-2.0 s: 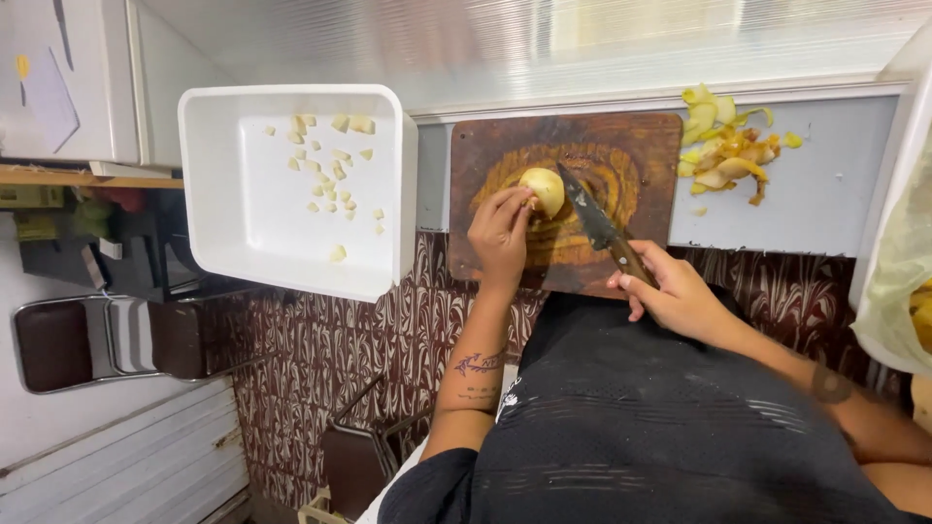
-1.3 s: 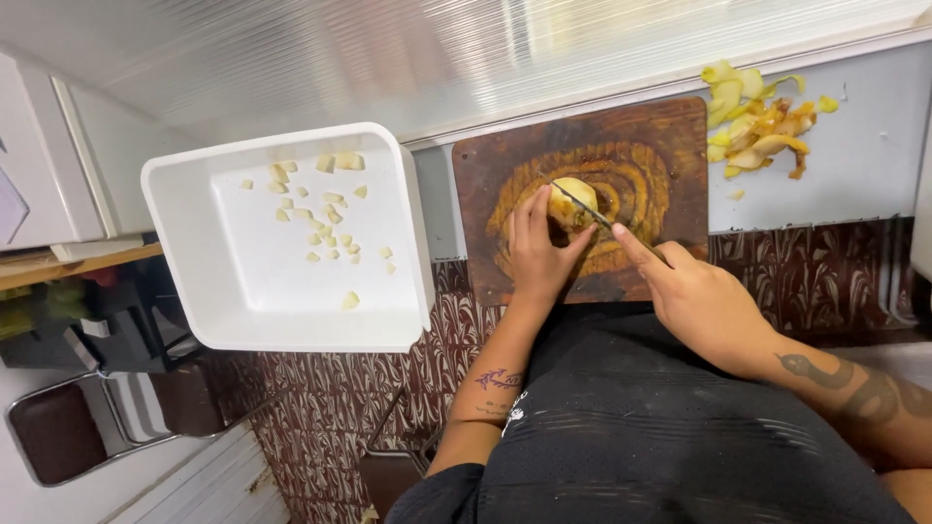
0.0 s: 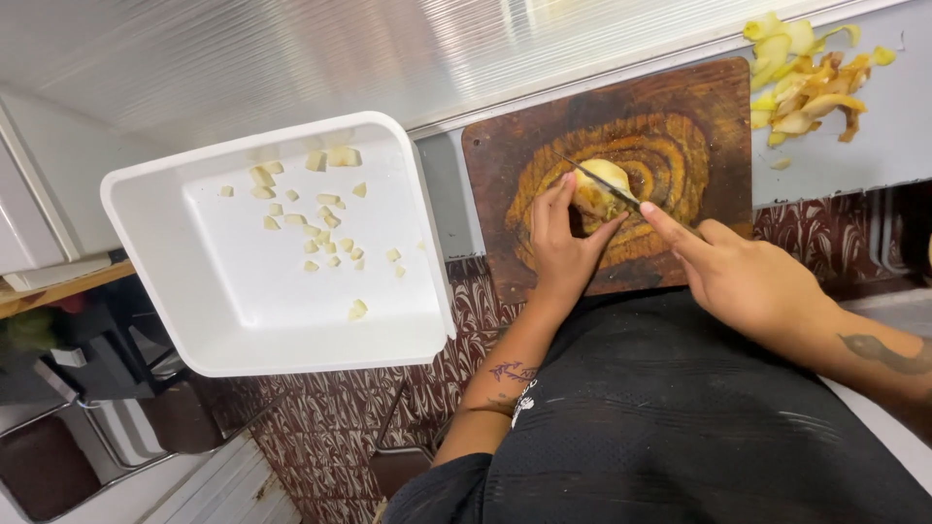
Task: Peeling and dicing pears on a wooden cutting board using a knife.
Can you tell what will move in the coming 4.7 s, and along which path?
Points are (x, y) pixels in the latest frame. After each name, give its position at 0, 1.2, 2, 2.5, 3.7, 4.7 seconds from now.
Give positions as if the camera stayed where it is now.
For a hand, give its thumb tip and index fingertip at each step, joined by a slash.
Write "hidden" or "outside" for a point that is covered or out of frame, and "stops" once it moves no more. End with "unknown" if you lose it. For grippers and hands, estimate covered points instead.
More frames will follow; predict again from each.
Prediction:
wooden-handled knife: (628, 199) (629, 209) (635, 225) (645, 205) (878, 291) (833, 166)
partly peeled pear with stem: (600, 191) (604, 192) (604, 200) (576, 208) (846, 51) (838, 69)
peeled pear half: hidden hidden (640, 163) (640, 163) hidden (618, 175)
left hand: (619, 214)/(569, 173) (612, 215)/(573, 176) (619, 214)/(578, 174) (601, 221)/(562, 179) (843, 82)/(811, 71) (606, 173)/(615, 154)
right hand: (685, 264)/(649, 208) (655, 262)/(686, 254) (656, 259)/(681, 255) (668, 251)/(685, 249) (878, 357)/(875, 355) (848, 234)/(841, 182)

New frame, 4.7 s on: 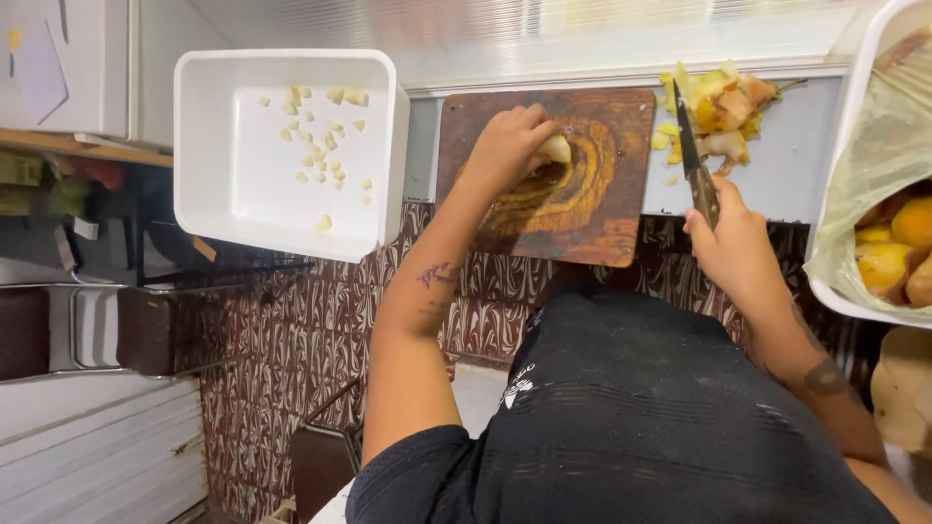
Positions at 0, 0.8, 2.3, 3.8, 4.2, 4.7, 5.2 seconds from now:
wooden-handled knife: (693, 157) (580, 182) (576, 186) (574, 191) (560, 187) (564, 196) (566, 193)
peeled pear half: (553, 148) (533, 168) (536, 170) stops
left hand: (548, 150)/(555, 132) (552, 193)/(523, 151) (540, 196)/(528, 157) stops
right hand: (695, 211)/(704, 178) (608, 237)/(592, 186) (595, 247)/(591, 202) (596, 248)/(584, 202) (575, 249)/(562, 197) (582, 248)/(553, 194) (589, 246)/(574, 201)

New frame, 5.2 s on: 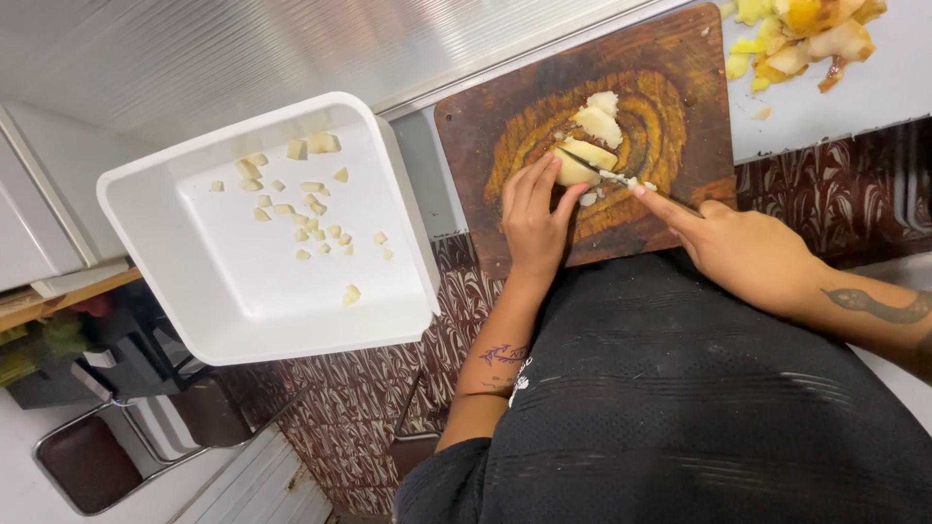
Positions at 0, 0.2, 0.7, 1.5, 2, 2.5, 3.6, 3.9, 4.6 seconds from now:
wooden-handled knife: (623, 180) (620, 190) (613, 186) (627, 195) (635, 210) (612, 199) (611, 193) (622, 196) (629, 194)
peeled pear half: (584, 162) (584, 164) (582, 160) (580, 160) (586, 159) (583, 159) (581, 157) (583, 158) (581, 134)
small pear slice: hidden hidden hidden hidden hidden hidden hidden (566, 190) (519, 188)
left hand: (583, 187)/(554, 159) (581, 189)/(550, 163) (581, 184)/(551, 162) (577, 189)/(545, 160) (545, 181)/(550, 152) (561, 193)/(568, 165) (573, 197)/(567, 167) (569, 185)/(560, 162) (516, 184)/(498, 166)
right hand: (677, 237)/(637, 186) (677, 249)/(633, 203) (657, 242)/(613, 195) (675, 256)/(642, 201) (679, 244)/(623, 221) (680, 228)/(606, 207) (669, 215)/(599, 197) (687, 243)/(617, 194) (668, 234)/(660, 158)

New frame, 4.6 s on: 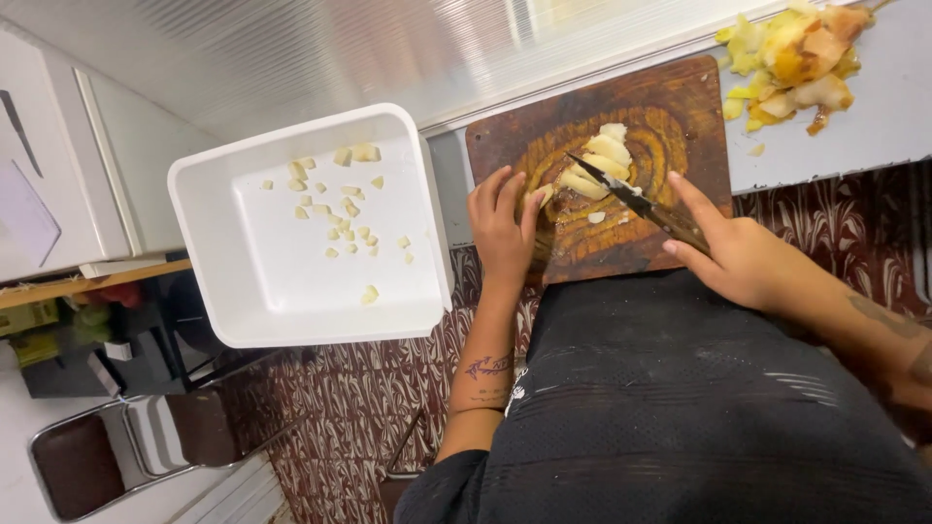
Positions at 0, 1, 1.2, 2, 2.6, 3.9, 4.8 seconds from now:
wooden-handled knife: (641, 207) (827, 157) (823, 173) (795, 173) (802, 181) (690, 208) (582, 220)
left hand: (539, 194)/(525, 177) (821, 101)/outside (798, 191)/(877, 89) (708, 16)/(849, 33) outside/(818, 19) (557, 191)/(542, 173) (539, 207)/(522, 199)
right hand: (675, 242)/(670, 178) (822, 210)/(833, 190) (841, 202)/(824, 189) (790, 225)/(816, 202) (800, 231)/(828, 207) (718, 263)/(719, 218) (634, 263)/(595, 231)

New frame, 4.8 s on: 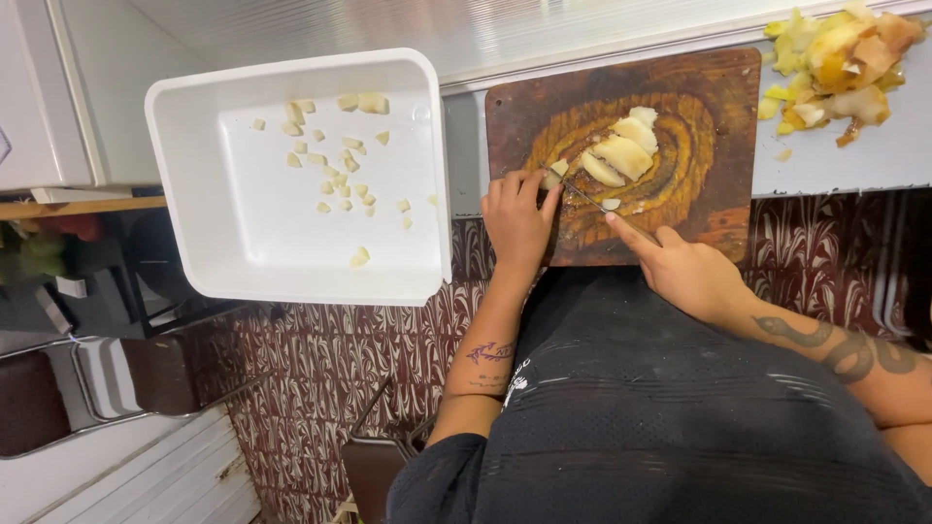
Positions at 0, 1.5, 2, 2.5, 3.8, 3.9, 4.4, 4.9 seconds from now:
wooden-handled knife: (601, 208) (682, 187) (682, 176) (700, 183) (685, 192) (688, 192) (701, 190) (670, 207)
bunch of diced pear pieces: hidden (527, 178) (335, 182) hidden (338, 181) stops
small pear chunks: hidden (554, 169) (554, 169) (554, 169) (560, 167) (561, 165) (527, 182) (480, 195)
left hand: (557, 189)/(541, 178) (521, 193)/(514, 166) (343, 197)/(339, 201) (389, 182)/(354, 141) (571, 171)/(550, 156) (566, 168)/(551, 158) (526, 175)/(514, 164) (384, 183)/(384, 172)
right hand: (647, 258)/(614, 220) (709, 251)/(701, 184) (717, 238)/(709, 176) (731, 245)/(725, 184) (717, 254)/(706, 190) (719, 256)/(709, 192) (730, 254)/(724, 190) (707, 261)/(690, 203)

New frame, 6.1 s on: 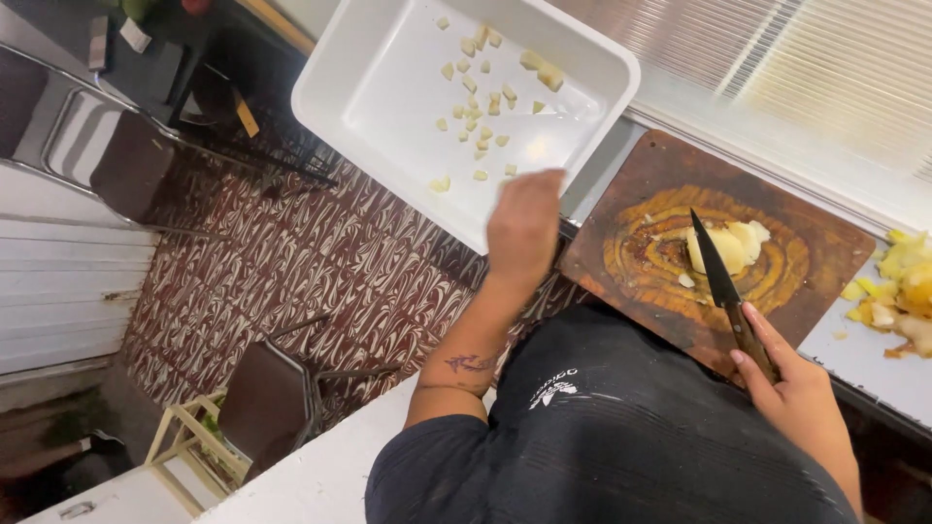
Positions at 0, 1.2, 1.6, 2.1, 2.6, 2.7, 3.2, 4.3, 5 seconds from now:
wooden-handled knife: (727, 298) (731, 292) (696, 282) (696, 281) (688, 275) (686, 276) (685, 262) (669, 268) (710, 262)
small pear chunks: (536, 148) (511, 169) stops
pear wedge slice: (696, 250) (654, 241) (668, 238) (665, 239) (664, 236) (665, 236) (664, 235) (656, 235) (655, 231)
left hand: (554, 189)/(563, 170) (651, 255)/(650, 223) (663, 255)/(655, 230) (667, 250)/(658, 229) (654, 253)/(651, 229) (655, 252)/(652, 229) (655, 250)/(651, 228) (639, 253)/(631, 232) (629, 250)/(639, 225)
right hand: (737, 362)/(747, 302) (723, 346)/(737, 301) (705, 345)/(701, 302) (709, 338)/(700, 293) (703, 337)/(692, 293) (703, 334)/(688, 292) (696, 318)/(690, 273) (690, 328)/(677, 285) (709, 319)/(722, 274)

